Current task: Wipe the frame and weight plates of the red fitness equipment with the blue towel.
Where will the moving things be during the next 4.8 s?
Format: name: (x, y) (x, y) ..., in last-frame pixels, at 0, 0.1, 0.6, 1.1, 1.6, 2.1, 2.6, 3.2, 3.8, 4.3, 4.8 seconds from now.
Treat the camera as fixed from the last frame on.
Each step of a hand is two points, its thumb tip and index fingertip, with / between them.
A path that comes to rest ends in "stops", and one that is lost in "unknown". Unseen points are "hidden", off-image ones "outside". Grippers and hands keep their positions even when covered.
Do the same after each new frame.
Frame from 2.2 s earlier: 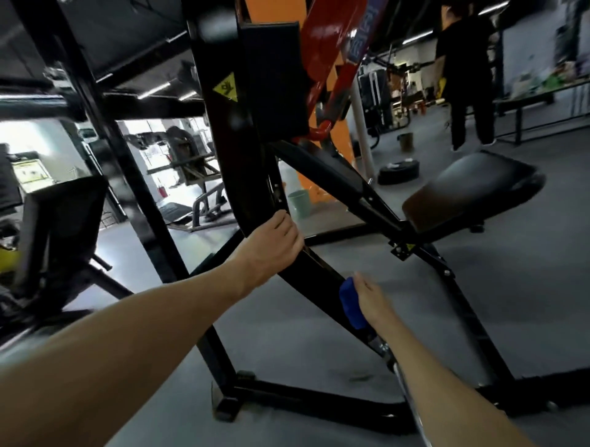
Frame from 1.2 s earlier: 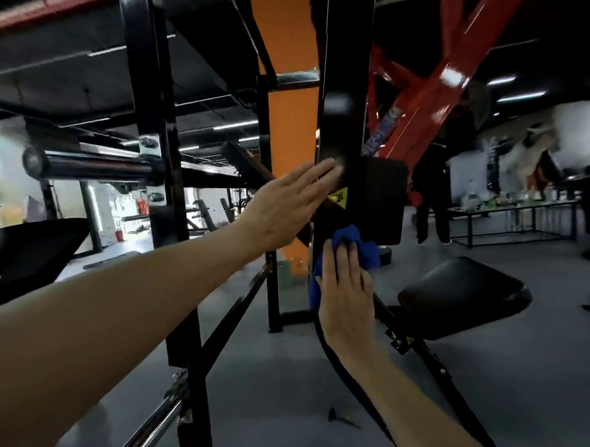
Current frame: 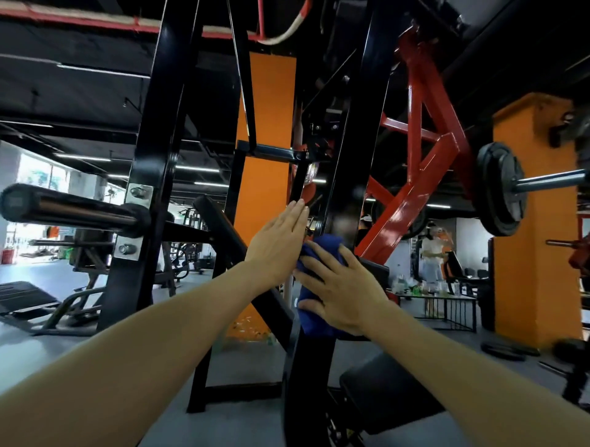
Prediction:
blue towel: (320, 284) (323, 278) (342, 226) (321, 222) (325, 215) (337, 195) (367, 52) (378, 17) (383, 14) (377, 55) (383, 54)
left hand: (288, 243)/(306, 199) (294, 242)/(308, 202) (332, 253)/(316, 230) (341, 305)/(309, 256) (337, 298)/(307, 260) (347, 229)/(320, 224) (370, 145)/(345, 132) (372, 96)/(350, 95) (372, 70)/(360, 61) (367, 32)/outside outside
right hand: (298, 301)/(296, 269) (299, 301)/(294, 267) (327, 247)/(306, 213) (331, 269)/(302, 239) (361, 242)/(313, 221) (350, 197)/(327, 189) (387, 54)/(367, 57) (376, 25)/(359, 11) outside/(408, 9) (376, 43)/(378, 49) (380, 49)/(382, 51)

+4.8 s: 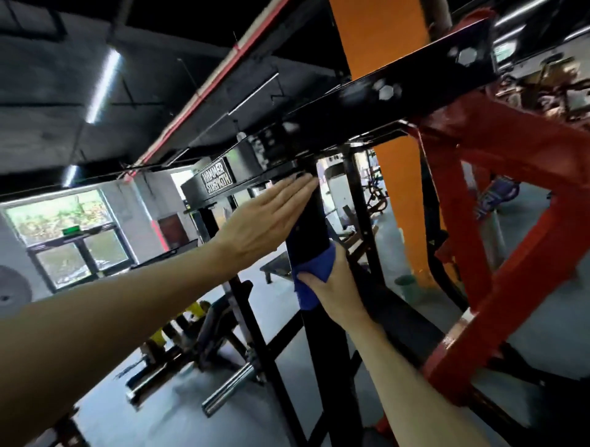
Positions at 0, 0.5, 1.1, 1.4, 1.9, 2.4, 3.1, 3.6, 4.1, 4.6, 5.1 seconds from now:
blue towel: (313, 275) (331, 355) (343, 408) (346, 423) (365, 431) outside (419, 442) (443, 355) (416, 205) (501, 162) (548, 119)
left hand: (286, 212)/(309, 185) (320, 287)/(346, 268) (338, 349)/(348, 332) (343, 382)/(352, 361) (352, 410)/(356, 387) (354, 414)/(356, 388) (368, 426)/(372, 410) (457, 352)/(448, 362) (418, 174)/(415, 172) (409, 208)/(397, 172) (446, 190)/(429, 138)
right hand: (303, 282)/(319, 252) (318, 354)/(340, 323) (337, 415)/(350, 383) (338, 438)/(353, 398) outside/(368, 419) outside/(380, 431) outside/(426, 429) (429, 392)/(437, 329) (426, 194)/(432, 164) (552, 154)/(536, 149) (577, 93)/(573, 84)

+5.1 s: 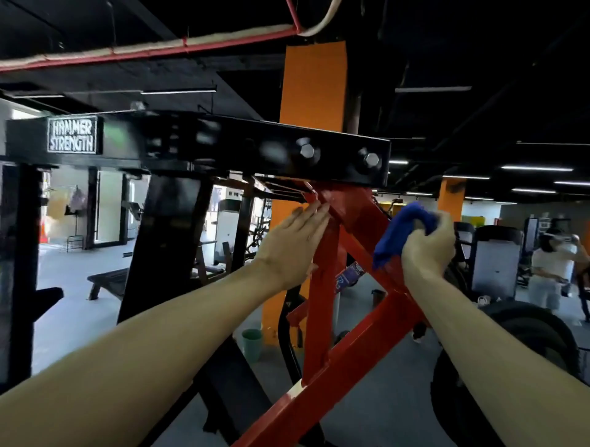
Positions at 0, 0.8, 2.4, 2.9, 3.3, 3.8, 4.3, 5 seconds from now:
blue towel: (402, 234) (378, 229) hidden (410, 312) (433, 282) (442, 299) (381, 335) (298, 409)
left hand: (322, 260)/(325, 209) (303, 229)/(313, 197) unknown
right hand: (421, 224)/(421, 217) (364, 257)/(367, 226) unknown

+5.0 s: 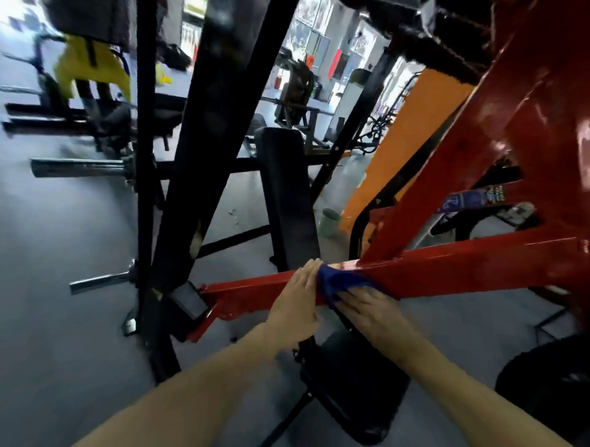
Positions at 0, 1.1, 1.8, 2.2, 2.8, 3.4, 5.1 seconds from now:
blue towel: (341, 283) (292, 290) (252, 292) (222, 283) (222, 311) (198, 326) (435, 174)
left hand: (314, 310)/(320, 259) (215, 340)/(211, 287) (206, 339)/(203, 282) (197, 345)/(202, 288) (190, 312)/(208, 283) (185, 311)/(212, 286) (392, 158)/(449, 95)
right hand: (351, 310)/(338, 298) (307, 324)/(279, 318) (273, 311)/(253, 297) (222, 308)/(202, 293) (208, 324)/(217, 298) (208, 315)/(213, 296) (405, 184)/(445, 143)

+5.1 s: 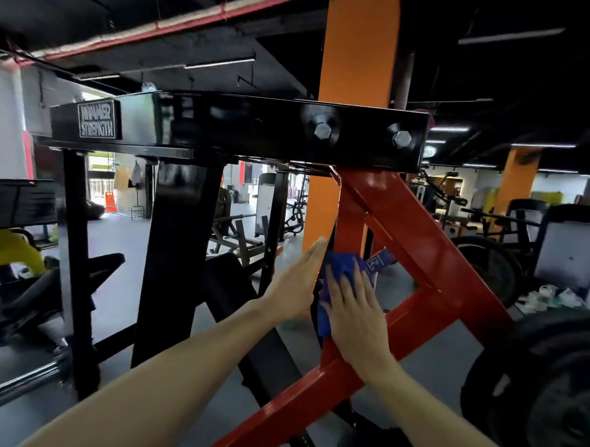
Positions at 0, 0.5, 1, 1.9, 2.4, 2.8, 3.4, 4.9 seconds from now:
blue towel: (339, 286) (351, 347) (375, 332) (370, 345) (380, 320) (335, 403) (312, 435) outside
left hand: (308, 284)/(324, 236) (325, 381)/(327, 329) (310, 408)/(315, 366) (300, 412)/(301, 383) (301, 414)/(303, 381) (307, 415)/(303, 382) (289, 412)/(291, 383) outside
right hand: (324, 298)/(335, 264) (351, 372)/(337, 342) (386, 347)/(364, 324) (376, 352)/(369, 335) (385, 326)/(383, 311) (342, 421)/(327, 393) outside/(308, 423) outside

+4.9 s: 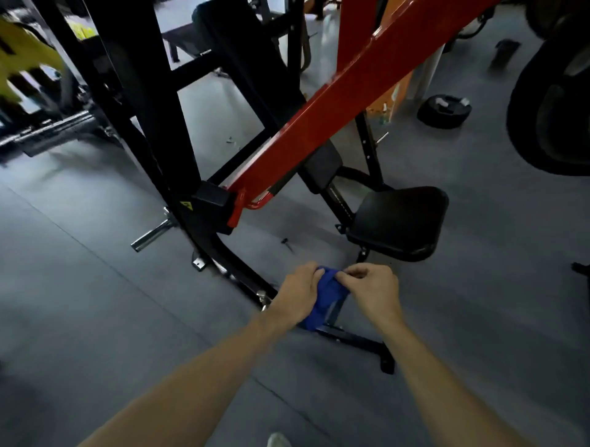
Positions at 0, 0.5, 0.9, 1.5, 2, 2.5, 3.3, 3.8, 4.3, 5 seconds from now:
blue towel: (324, 295) (284, 292) (246, 262) (260, 288) (286, 309) (301, 316) (330, 329) (332, 327) (375, 344) (391, 364)
left hand: (320, 269)/(317, 281) (260, 286)/(273, 277) (229, 277)/(239, 269) (264, 290)/(262, 288) (287, 310)/(285, 293) (286, 318)/(294, 298) (310, 334)/(314, 316) (320, 336)/(322, 314) (354, 352)/(363, 332) (363, 360)/(381, 343)
right hand: (339, 275)/(340, 281) (291, 281)/(293, 287) (250, 282)/(251, 274) (271, 294)/(269, 285) (291, 314)/(292, 311) (297, 311)/(294, 305) (331, 339)/(328, 329) (332, 341)/(328, 331) (367, 349)/(369, 341) (373, 369)/(377, 366)

